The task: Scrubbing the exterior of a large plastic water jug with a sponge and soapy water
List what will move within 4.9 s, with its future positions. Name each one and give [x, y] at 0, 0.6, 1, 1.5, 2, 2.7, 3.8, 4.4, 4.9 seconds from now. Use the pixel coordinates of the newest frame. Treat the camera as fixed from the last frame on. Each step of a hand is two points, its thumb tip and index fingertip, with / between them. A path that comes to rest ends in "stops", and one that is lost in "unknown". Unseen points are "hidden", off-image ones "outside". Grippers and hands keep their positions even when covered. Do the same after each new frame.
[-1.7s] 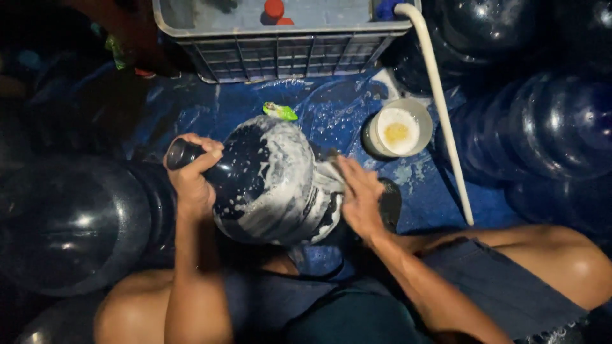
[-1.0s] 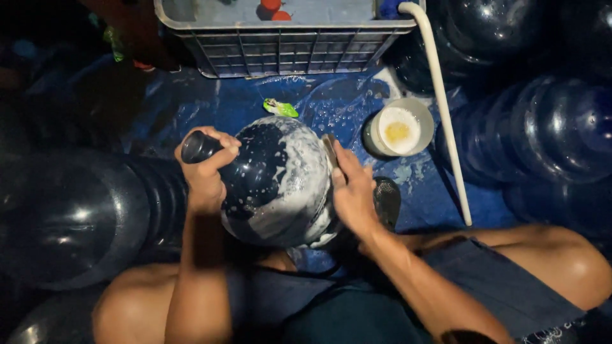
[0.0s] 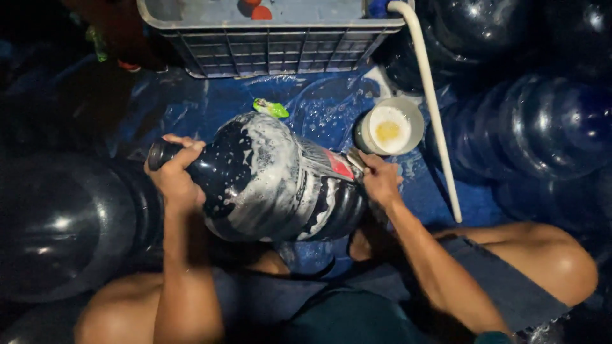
large soapy water jug with red label: [268, 180] [263, 171] [261, 166] [265, 171] [263, 172] [268, 176] [272, 180] [277, 169] [277, 182]
small dark scrubbing sponge: [357, 161] [339, 154] [322, 147] [314, 128] [319, 146] [320, 158] [316, 185] [339, 177] [330, 164]
left hand: [205, 145]/[184, 142] [186, 141]/[167, 156] [187, 125]/[156, 154] [199, 141]/[169, 143] [191, 141]/[167, 147] [204, 143]/[185, 140] [200, 144]/[177, 149] [204, 157]/[186, 155] [193, 155]/[177, 155]
right hand: [365, 167]/[357, 151] [388, 138]/[393, 136] [318, 174]/[322, 148] [321, 138]/[317, 131] [329, 170]/[324, 143] [333, 174]/[323, 154] [334, 207]/[320, 181] [334, 199]/[338, 174] [332, 188]/[333, 163]

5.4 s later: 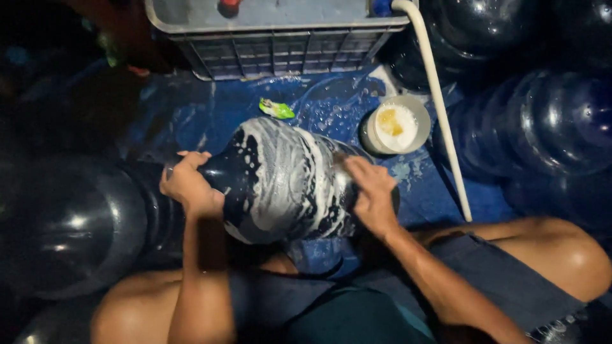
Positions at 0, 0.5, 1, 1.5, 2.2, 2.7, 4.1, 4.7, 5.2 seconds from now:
small dark scrubbing sponge: [343, 163] [348, 154] [329, 146] [336, 178] [335, 139] [335, 154] [352, 150] [338, 149] [326, 176]
left hand: [207, 155]/[173, 160] [208, 155]/[189, 154] [213, 156]/[183, 156] [194, 156]/[177, 159] [212, 152]/[195, 150] [206, 151]/[193, 153] [214, 151]/[194, 152] [235, 160]/[216, 148] [203, 154]/[175, 164]
right hand: [360, 181]/[343, 158] [361, 171]/[350, 148] [347, 169]/[333, 142] [345, 205]/[342, 175] [342, 147]/[338, 137] [356, 171]/[337, 150] [369, 167]/[355, 145] [351, 171]/[343, 149] [342, 195]/[326, 175]

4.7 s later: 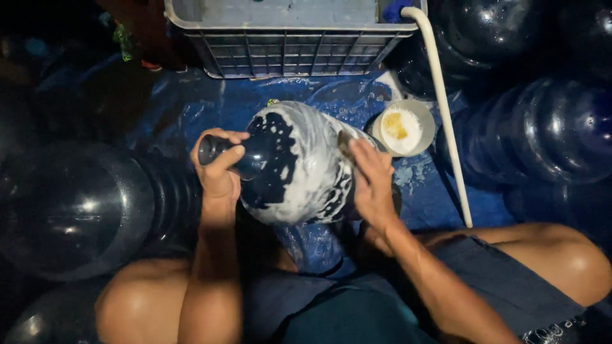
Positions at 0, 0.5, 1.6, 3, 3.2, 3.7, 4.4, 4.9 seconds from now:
large soapy water jug with red label: [293, 165] [288, 169] [291, 163] [287, 156] [284, 162] [283, 157] [283, 151] [281, 151]
small dark scrubbing sponge: [346, 144] [333, 171] [351, 165] [336, 147] [359, 154] [336, 181] [344, 172] [335, 174]
left hand: [246, 150]/[228, 138] [214, 145]/[186, 154] [224, 138]/[201, 135] [216, 142]/[199, 141] [212, 143]/[190, 148] [203, 141]/[193, 139] [206, 137]/[191, 140] [202, 136]/[187, 138]
right hand: [358, 167]/[351, 145] [348, 190]/[334, 170] [347, 180]/[351, 155] [351, 165]/[336, 144] [370, 179]/[362, 153] [327, 204]/[342, 176] [343, 183]/[347, 162] [333, 186]/[342, 161]

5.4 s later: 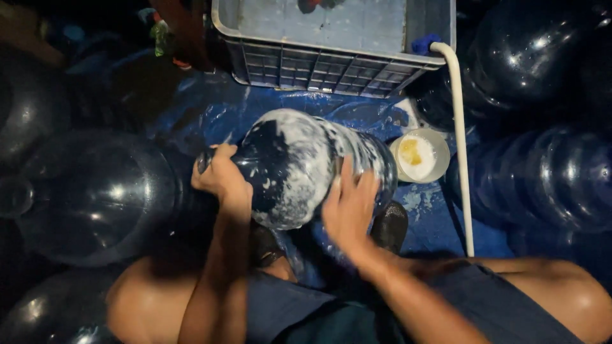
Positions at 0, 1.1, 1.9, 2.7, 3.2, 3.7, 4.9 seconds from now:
large soapy water jug with red label: [301, 170] [308, 171] [311, 174] [298, 170] [294, 179] [300, 175] [303, 197]
small dark scrubbing sponge: [341, 167] [358, 166] [428, 151] [361, 151] [358, 145] [366, 188] [361, 179]
left hand: [237, 146]/[223, 145] [239, 144]/[228, 145] [233, 148]/[227, 154] [212, 146]/[212, 155] [230, 143]/[204, 145] [218, 151]/[206, 153] [251, 143]/[214, 151]
right hand: [337, 180]/[346, 156] [367, 177]/[365, 153] [422, 168]/[437, 146] [359, 166]/[367, 150] [363, 150]/[363, 143] [369, 200]/[369, 184] [366, 197]/[364, 176]

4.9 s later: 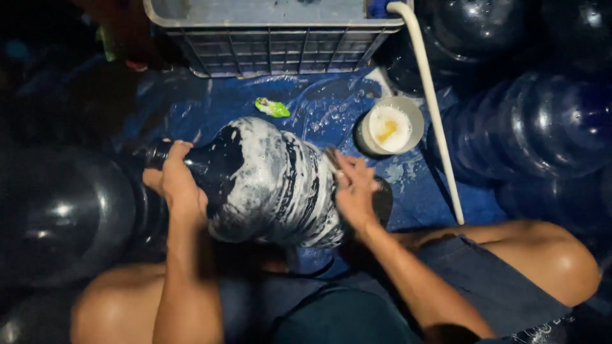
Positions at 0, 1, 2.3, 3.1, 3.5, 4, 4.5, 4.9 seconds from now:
large soapy water jug with red label: [268, 185] [274, 172] [262, 152] [263, 154] [262, 152] [259, 145] [257, 142] [259, 162]
small dark scrubbing sponge: [333, 159] [364, 157] [347, 132] [356, 146] [357, 141] [333, 151] [332, 172] [391, 120]
left hand: [199, 137]/[165, 151] [209, 176]/[185, 150] [203, 158]/[169, 142] [204, 166]/[174, 143] [209, 161]/[178, 140] [199, 153]/[168, 134] [199, 152]/[167, 135] [191, 162]/[162, 132]
right hand: [341, 176]/[335, 155] [370, 166]/[370, 151] [349, 157]/[352, 131] [354, 163]/[357, 142] [360, 156]/[362, 138] [334, 168]/[337, 148] [331, 184]/[335, 165] [381, 129]/[400, 123]

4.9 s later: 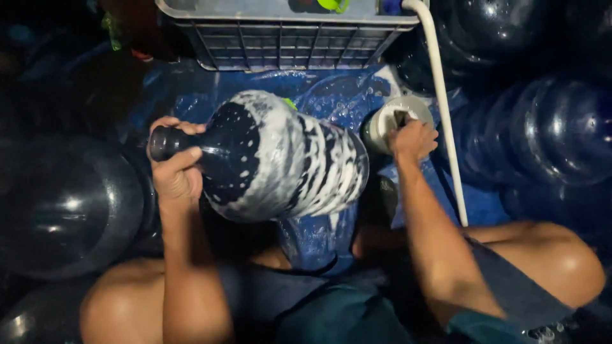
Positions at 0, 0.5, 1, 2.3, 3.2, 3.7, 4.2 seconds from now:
small dark scrubbing sponge: [402, 119] [373, 117] [339, 144] [330, 126] [360, 147] [369, 151] [422, 132]
left hand: [203, 156]/[174, 125] [181, 135]/[155, 139] [209, 133]/[183, 132] [201, 127]/[178, 129] [203, 130]/[176, 132] [192, 132]/[170, 132] [120, 199]/[89, 169]
right hand: [391, 129]/[412, 123] [366, 132]/[367, 112] [346, 151]/[349, 143] [336, 136]/[336, 120] [360, 158]/[364, 144] [373, 174]/[374, 146] [411, 144]/[409, 130]

